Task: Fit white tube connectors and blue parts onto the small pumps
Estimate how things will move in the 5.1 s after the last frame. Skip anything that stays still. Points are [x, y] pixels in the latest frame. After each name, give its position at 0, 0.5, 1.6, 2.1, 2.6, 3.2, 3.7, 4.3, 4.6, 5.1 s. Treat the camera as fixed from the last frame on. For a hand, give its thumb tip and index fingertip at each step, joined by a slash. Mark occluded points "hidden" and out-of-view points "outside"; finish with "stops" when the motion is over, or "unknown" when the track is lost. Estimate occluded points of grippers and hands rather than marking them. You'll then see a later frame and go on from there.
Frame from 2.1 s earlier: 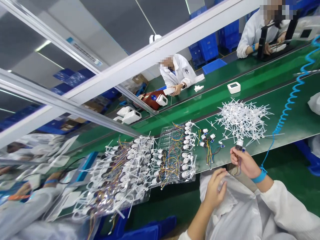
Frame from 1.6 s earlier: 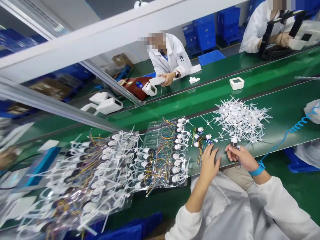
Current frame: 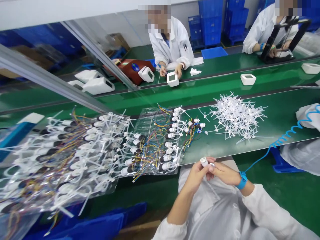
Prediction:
small white and black pump with wires: [205, 162] [199, 148] [196, 145] [193, 145] [196, 145] [195, 144] [196, 146] [202, 144] [206, 147] [206, 147]
white cross-shaped tube connector: [218, 130] [218, 130] hidden [207, 134] [208, 134] [209, 134] [208, 134] [217, 136] [217, 138] [217, 139]
left hand: [213, 165]/[214, 164] [206, 148]/[207, 147] [203, 145]/[201, 142] [200, 144]/[200, 144] [202, 144]/[202, 144] [201, 144]/[200, 146] [202, 146]/[201, 147] [209, 147]/[207, 145] [212, 149]/[208, 150] [211, 150]/[208, 152]
right hand: [207, 167]/[208, 178] [209, 141]/[204, 146] unknown

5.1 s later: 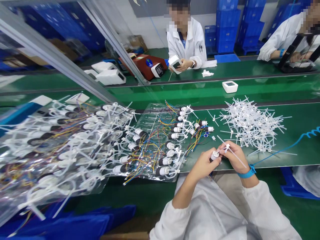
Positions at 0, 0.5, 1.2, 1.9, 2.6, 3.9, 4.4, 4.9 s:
small white and black pump with wires: [214, 155] [214, 156] [216, 157] [217, 157] [218, 157] [220, 158] [222, 162] [222, 161]
white cross-shaped tube connector: [227, 147] [227, 148] [227, 146] [228, 148] [230, 150] [233, 151] [231, 160] [233, 156]
left hand: [220, 159]/[215, 161] [220, 159]/[216, 161] [221, 160]/[217, 162] [221, 162]/[219, 164] [221, 164]/[220, 165] [224, 164]/[221, 168] [227, 166]/[222, 170] [226, 166]/[223, 167]
right hand: [218, 151]/[220, 150] [218, 152]/[217, 153] [219, 152]/[219, 154] [220, 152]/[219, 155] [222, 154]/[220, 156] [223, 155]/[223, 157] [223, 161]/[219, 162] [224, 160]/[221, 160]

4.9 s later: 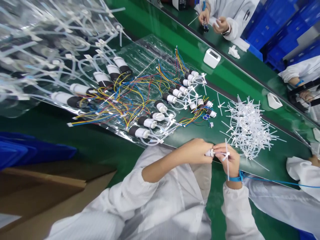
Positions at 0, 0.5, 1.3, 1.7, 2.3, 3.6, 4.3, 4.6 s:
small white and black pump with wires: [210, 153] [209, 154] [208, 141] [207, 136] [207, 132] [205, 138] stops
white cross-shaped tube connector: [227, 155] [228, 156] [226, 139] [219, 126] [216, 124] [216, 131] [213, 129] [213, 131]
small blue and metal valve part: hidden hidden hidden [213, 145] [215, 143] [235, 149] [222, 149] [216, 149]
left hand: [210, 159]/[207, 159] [215, 160]/[207, 156] [217, 149]/[209, 150] [219, 140]/[208, 141] [216, 136]/[208, 137] [212, 142]/[208, 143] [213, 144]/[212, 140] [215, 145]/[210, 143]
right hand: [215, 154]/[213, 153] [216, 154]/[215, 154] [216, 150]/[215, 146] [220, 147]/[217, 137] [217, 144]/[215, 144] [236, 149]/[232, 147] [223, 149]/[221, 147] [216, 150]/[215, 148]

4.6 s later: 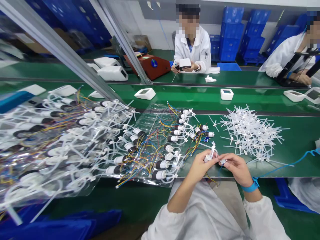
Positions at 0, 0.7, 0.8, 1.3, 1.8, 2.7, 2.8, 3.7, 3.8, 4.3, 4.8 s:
small white and black pump with wires: [208, 158] [198, 152] [197, 152] [200, 152] [200, 153] [202, 154] [203, 154] [202, 156] [201, 156] [201, 159] [201, 159]
white cross-shaped tube connector: [213, 147] [197, 143] [196, 141] [198, 141] [196, 145] [199, 144] [199, 145] [199, 148] [197, 149] [197, 153] [198, 158]
small blue and metal valve part: [223, 161] [219, 154] [215, 155] [214, 156] [213, 158] [215, 158] stops
left hand: [219, 159]/[216, 159] [208, 148]/[204, 149] [208, 150]/[203, 149] [212, 154]/[205, 150] [212, 154]/[205, 154] [215, 156]/[208, 155] [215, 157]/[208, 155] [213, 157]/[209, 156] [212, 157]/[209, 155] [211, 156]/[211, 155] [212, 157]/[210, 157]
right hand: [223, 163]/[222, 161] [217, 157]/[217, 155] [215, 157]/[215, 156] [214, 158]/[212, 157] [214, 159]/[212, 158] [215, 160]/[212, 159] [215, 160]/[212, 160] [215, 159]/[214, 160] [214, 158]/[213, 158] stops

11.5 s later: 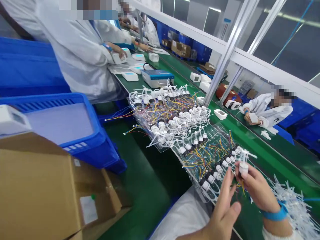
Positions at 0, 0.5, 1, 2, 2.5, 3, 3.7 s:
small white and black pump with wires: [243, 170] [215, 134] [209, 136] [207, 136] [209, 136] [206, 136] [211, 133]
white cross-shaped tube connector: [245, 155] [213, 126] [208, 127] [206, 127] [206, 127] [204, 127] [209, 125]
left hand: [236, 210]/[229, 175] [211, 217]/[210, 219] [208, 206]/[207, 212] [208, 204]/[206, 211] stops
right hand: [240, 171]/[234, 163] [210, 132]/[214, 134] [207, 134]/[208, 133] [209, 139]/[206, 133] [208, 137]/[207, 134] [206, 135]/[205, 133] [210, 130]/[211, 132]

